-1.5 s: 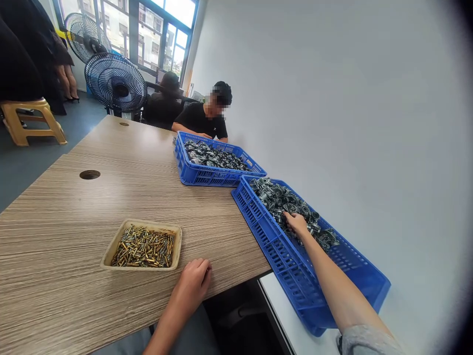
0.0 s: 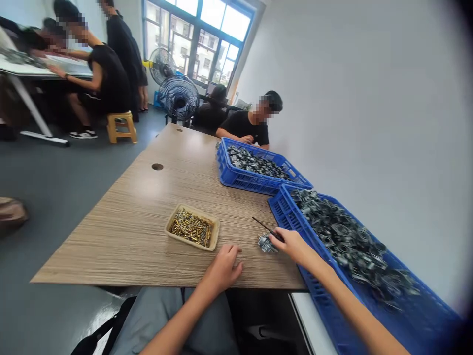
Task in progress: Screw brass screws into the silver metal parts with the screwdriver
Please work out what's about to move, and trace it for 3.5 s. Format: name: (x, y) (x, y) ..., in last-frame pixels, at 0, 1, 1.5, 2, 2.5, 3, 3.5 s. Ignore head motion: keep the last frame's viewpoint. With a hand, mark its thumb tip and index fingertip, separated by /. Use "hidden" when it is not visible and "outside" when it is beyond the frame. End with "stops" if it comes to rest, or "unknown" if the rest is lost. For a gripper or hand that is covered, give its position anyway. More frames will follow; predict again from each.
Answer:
red-handled screwdriver: (273, 234) (271, 240) (283, 254) (280, 252) (267, 254) (255, 256) (255, 243)
silver metal part: (265, 244) (244, 241) (249, 240) (245, 250) (239, 248) (241, 249) (247, 249)
left hand: (240, 263)/(243, 254) (242, 254)/(234, 230) (255, 240)/(244, 230) (249, 258)/(249, 232) (246, 263)/(236, 231) (245, 264)/(239, 237) (240, 263)/(244, 244)
right hand: (269, 234)/(278, 242) (264, 241)/(262, 239) (276, 251)/(271, 251) (275, 252)/(270, 252) (263, 255)/(257, 252) (249, 258)/(250, 247) (237, 251)/(250, 240)

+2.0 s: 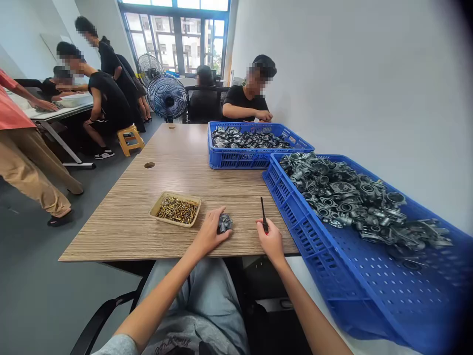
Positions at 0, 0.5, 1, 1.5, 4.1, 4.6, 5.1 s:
red-handled screwdriver: (265, 222) (249, 225) (234, 227) (235, 216) hidden (339, 172) (313, 165)
left hand: (230, 230)/(227, 207) (228, 235)/(216, 208) (228, 237)/(221, 214) (223, 236)/(225, 219) stops
right hand: (258, 222)/(256, 223) (243, 226)/(242, 224) (225, 229)/(232, 221) (218, 226)/(234, 215) unknown

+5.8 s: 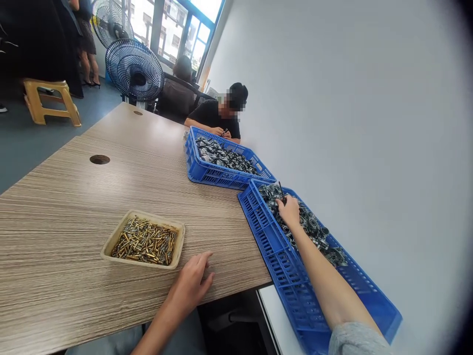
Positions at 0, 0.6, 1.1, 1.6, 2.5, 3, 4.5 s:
red-handled screwdriver: (284, 198) (302, 203) (252, 219) (226, 246) (228, 253) stops
silver metal part: hidden (291, 211) (240, 228) (211, 251) (209, 257) stops
left hand: (210, 272)/(214, 254) (210, 271)/(214, 254) (211, 266)/(209, 245) (211, 262)/(203, 239) (211, 267)/(208, 246) (151, 247)/(149, 240) (164, 242)/(164, 242)
right hand: (278, 199)/(281, 200) (294, 204)/(297, 205) (247, 223)/(249, 224) (220, 247)/(218, 246) (219, 257)/(220, 253) stops

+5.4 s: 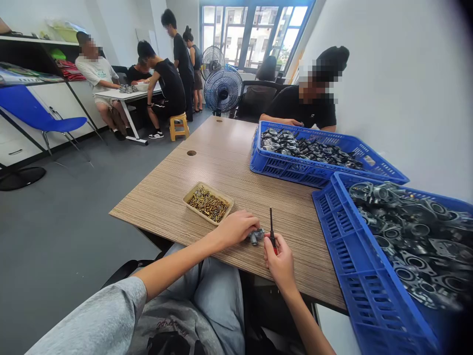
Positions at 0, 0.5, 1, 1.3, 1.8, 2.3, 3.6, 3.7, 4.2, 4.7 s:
red-handled screwdriver: (272, 236) (276, 235) (290, 240) (301, 243) (291, 257) (285, 254) (282, 250) stops
silver metal part: (256, 236) (255, 234) (249, 227) (248, 227) stops
left hand: (256, 228)/(258, 231) (260, 243)/(257, 230) (251, 237)/(254, 233) (250, 235)/(251, 232) (249, 235)/(250, 233) (249, 234)/(251, 233) stops

